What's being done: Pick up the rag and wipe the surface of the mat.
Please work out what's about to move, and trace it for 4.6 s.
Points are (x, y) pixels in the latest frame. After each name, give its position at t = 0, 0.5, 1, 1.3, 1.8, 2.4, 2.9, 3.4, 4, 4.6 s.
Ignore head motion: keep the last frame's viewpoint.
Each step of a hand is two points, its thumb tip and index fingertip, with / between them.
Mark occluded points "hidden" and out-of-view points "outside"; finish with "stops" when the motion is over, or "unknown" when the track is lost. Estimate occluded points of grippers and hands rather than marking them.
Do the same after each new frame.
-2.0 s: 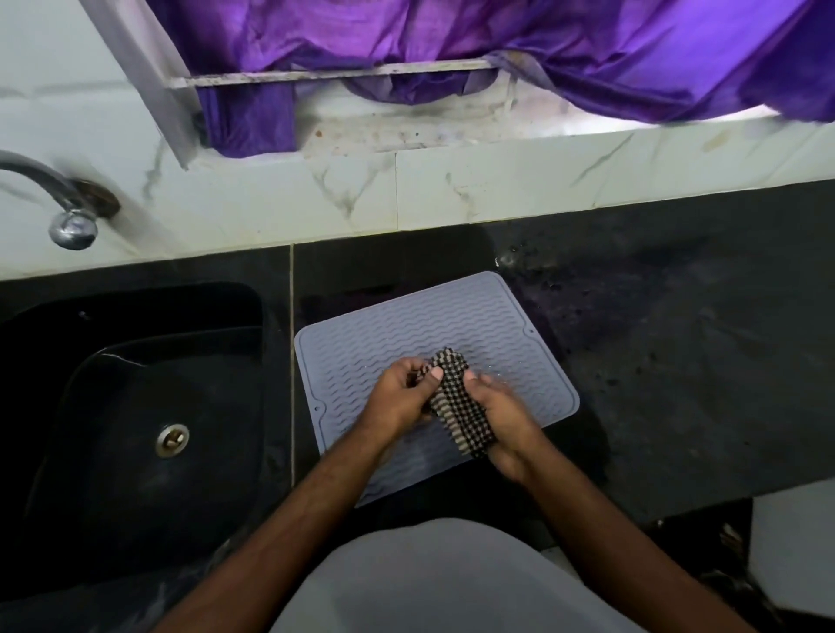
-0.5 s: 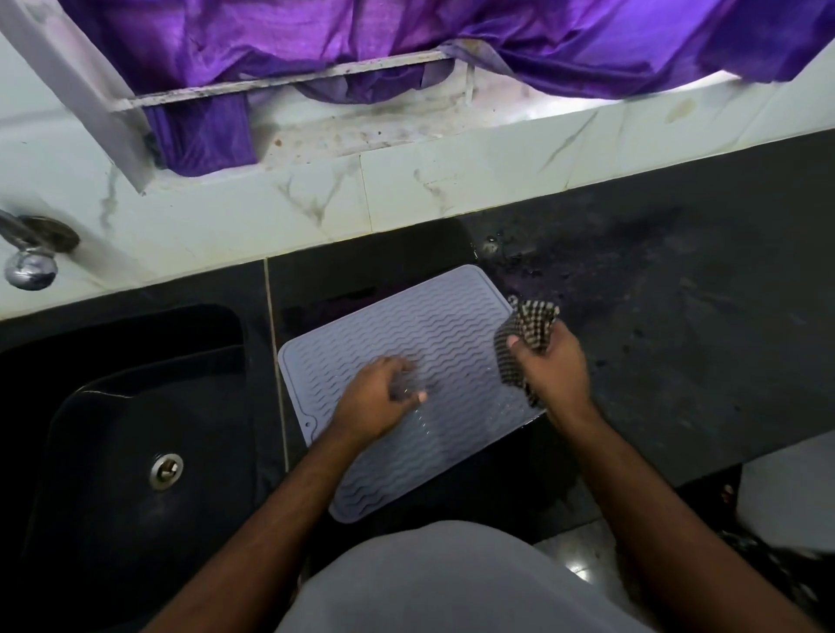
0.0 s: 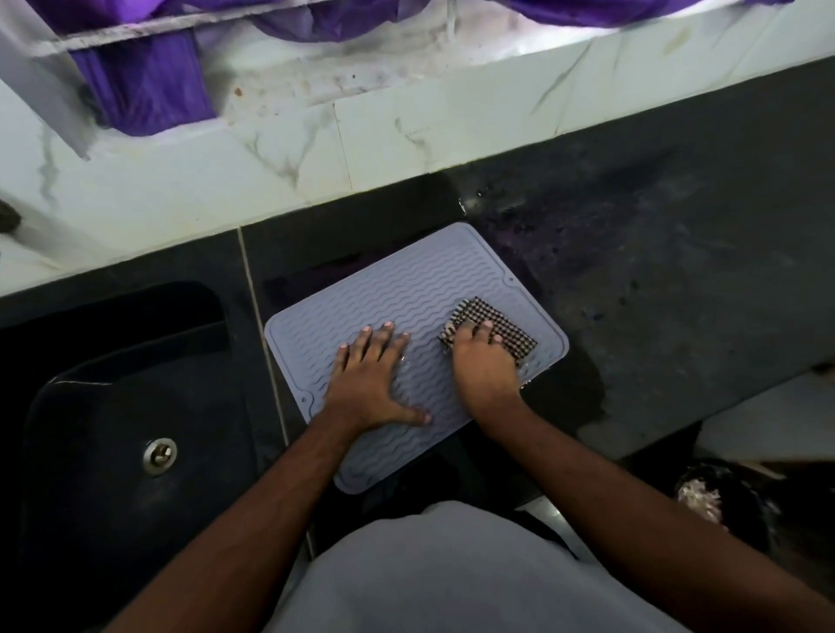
black and white checkered rag: (488, 332) (421, 367) (427, 368) (405, 352) (458, 332) (374, 407) (338, 422) (341, 427) (378, 422) (393, 409)
left hand: (432, 417)/(405, 330) (415, 392)/(397, 328) (404, 354)/(401, 347) (411, 340)/(403, 342) (381, 443)/(353, 351) (373, 444)/(351, 350) (362, 479)/(310, 391) (364, 478)/(310, 388) (346, 419)/(320, 395) (318, 401)/(305, 385)
right hand: (473, 348)/(476, 320) (407, 384)/(412, 370) (440, 343)/(436, 343) (394, 363)/(406, 333) (464, 360)/(469, 315) (368, 430)/(356, 388) (352, 444)/(324, 411) (351, 454)/(336, 441) (388, 414)/(379, 395) (413, 375)/(406, 370)

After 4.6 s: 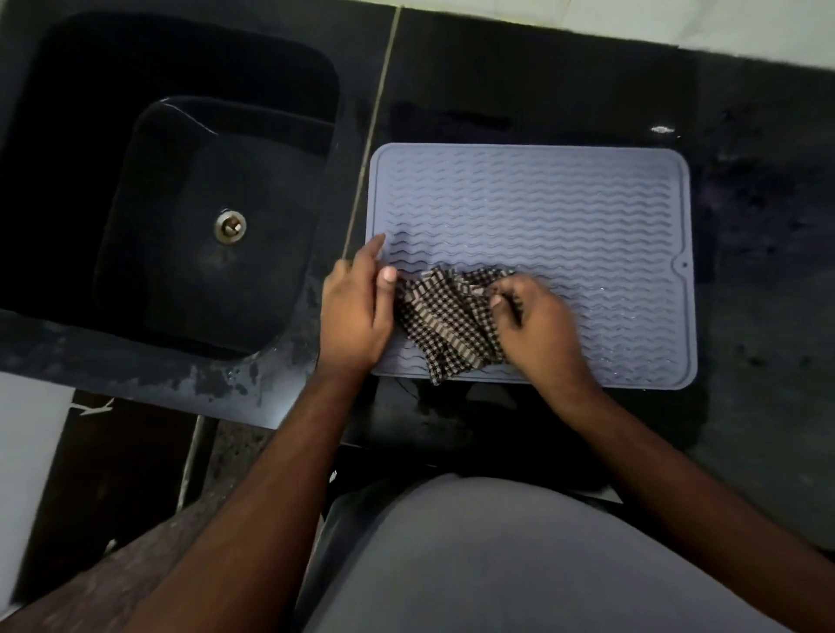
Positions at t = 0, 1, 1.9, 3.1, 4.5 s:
black and white checkered rag: (455, 320) (467, 302) (462, 306) (429, 313) (575, 293)
left hand: (387, 267)/(382, 242) (403, 282)/(401, 256) (373, 272)/(378, 250) (377, 281)/(379, 249) (374, 273)/(381, 260)
right hand: (498, 299)/(494, 289) (467, 330)/(442, 311) (457, 356)/(434, 308) (445, 353)/(403, 344) (569, 329)/(536, 280)

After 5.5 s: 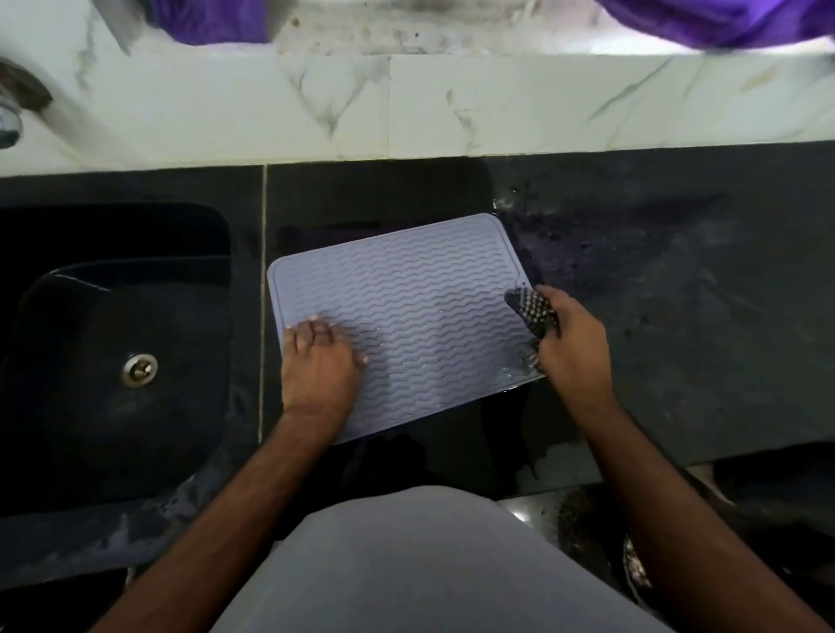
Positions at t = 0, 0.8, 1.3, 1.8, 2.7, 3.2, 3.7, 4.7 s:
black and white checkered rag: (535, 317) (435, 373) (526, 345) (517, 331) (525, 318) (429, 327) (494, 290) (524, 309)
left hand: (364, 352)/(330, 324) (434, 408)/(408, 325) (433, 411)/(409, 323) (434, 410)/(409, 324) (431, 410)/(409, 324) (433, 410)/(405, 328) stops
right hand: (556, 334)/(542, 289) (450, 364)/(442, 362) (548, 334)/(552, 330) (486, 346)/(511, 315) (533, 329)/(520, 304) (432, 342)/(424, 312) (500, 301)/(498, 279) (531, 318)/(537, 300)

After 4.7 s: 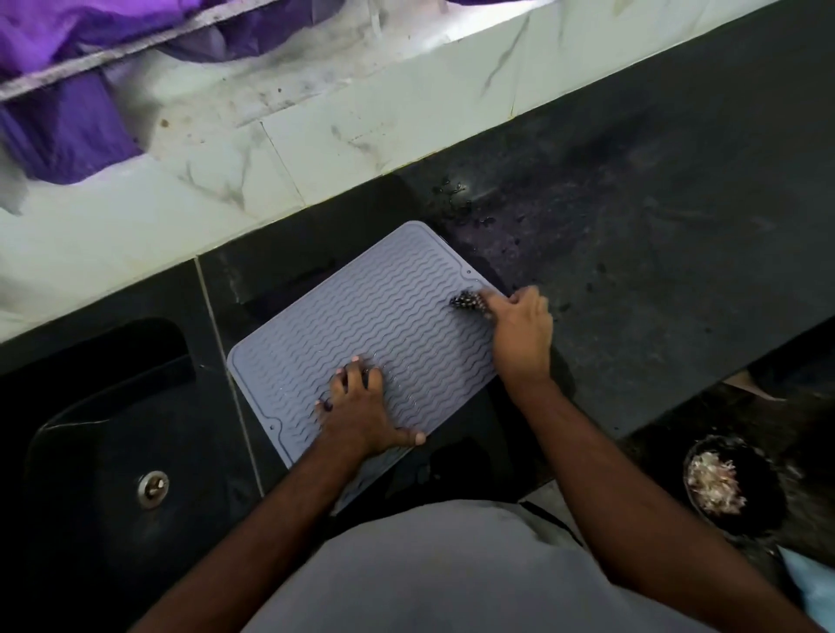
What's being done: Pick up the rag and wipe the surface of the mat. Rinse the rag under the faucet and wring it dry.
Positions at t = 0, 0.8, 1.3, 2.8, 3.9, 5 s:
black and white checkered rag: (480, 304) (366, 369) (366, 367) outside outside outside
left hand: (424, 438)/(376, 365) (375, 457)/(280, 410) (372, 463)/(277, 410) outside outside outside
right hand: (489, 310)/(489, 291) (385, 368)/(357, 352) (379, 361)/(348, 358) outside outside outside

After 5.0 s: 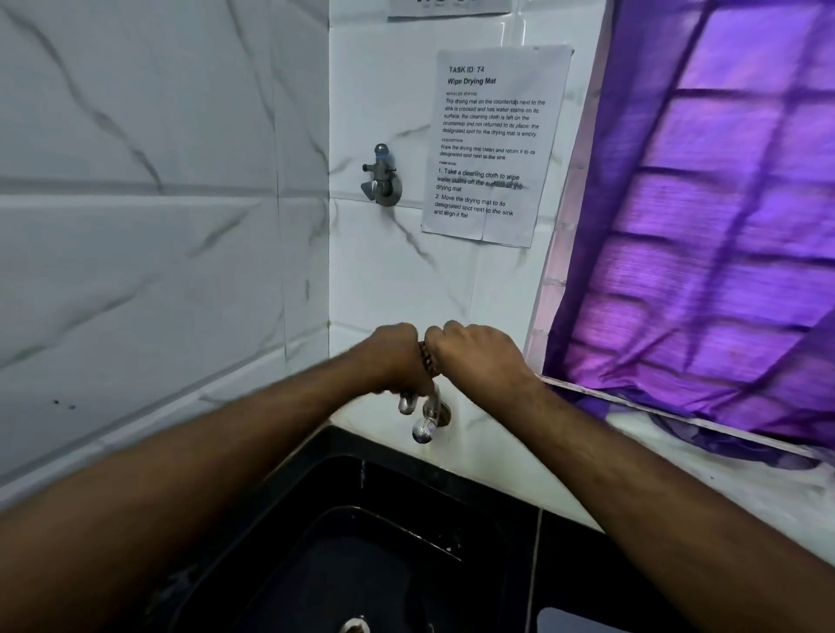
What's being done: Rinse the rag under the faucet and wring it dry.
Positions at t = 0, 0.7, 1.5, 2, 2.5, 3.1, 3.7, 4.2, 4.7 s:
black and white checkered rag: (427, 358) (435, 359) (433, 346) (427, 374) (421, 406) (421, 458) (418, 546) outside outside
left hand: (422, 389)/(415, 373) (418, 354)/(423, 345) (413, 326)/(441, 277) (393, 408)/(428, 388) (421, 431)/(417, 363) (401, 445)/(435, 387) (422, 570)/(408, 532) (463, 581)/(484, 598) outside
right hand: (447, 354)/(442, 345) (412, 387)/(424, 374) (436, 346)/(443, 348) (402, 449)/(409, 415) (440, 420)/(411, 357) (408, 466)/(422, 457) (435, 549)/(440, 526) outside/(505, 626) outside

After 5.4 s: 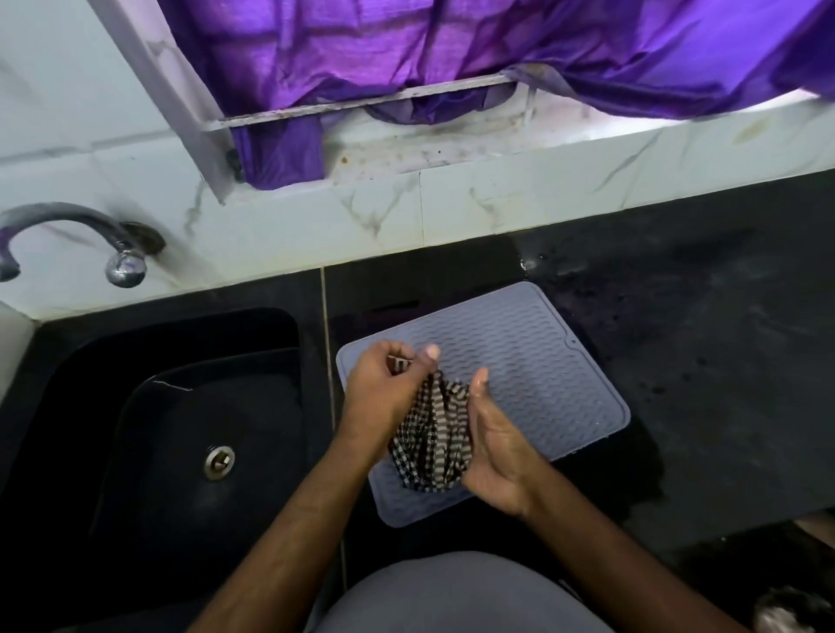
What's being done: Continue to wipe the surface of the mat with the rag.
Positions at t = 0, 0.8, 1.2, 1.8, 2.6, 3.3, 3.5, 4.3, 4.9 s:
black and white checkered rag: (431, 428) (451, 419) (407, 448) (529, 396) (437, 459) (516, 406) (555, 386) (461, 444) (567, 391)
left hand: (433, 345)/(418, 362) (415, 491)/(380, 415) (413, 492)/(372, 409) (412, 494)/(377, 406) (395, 470)/(378, 404) (406, 498)/(380, 409) (400, 471)/(381, 406) (407, 478)/(419, 404) (418, 445)/(425, 397)
right hand: (471, 365)/(418, 377) (469, 440)/(443, 414) (409, 482)/(388, 431) (524, 396)/(510, 383) (426, 475)/(410, 462) (520, 410)/(510, 394) (562, 384)/(553, 373) (451, 455)/(441, 436) (565, 393)/(557, 383)

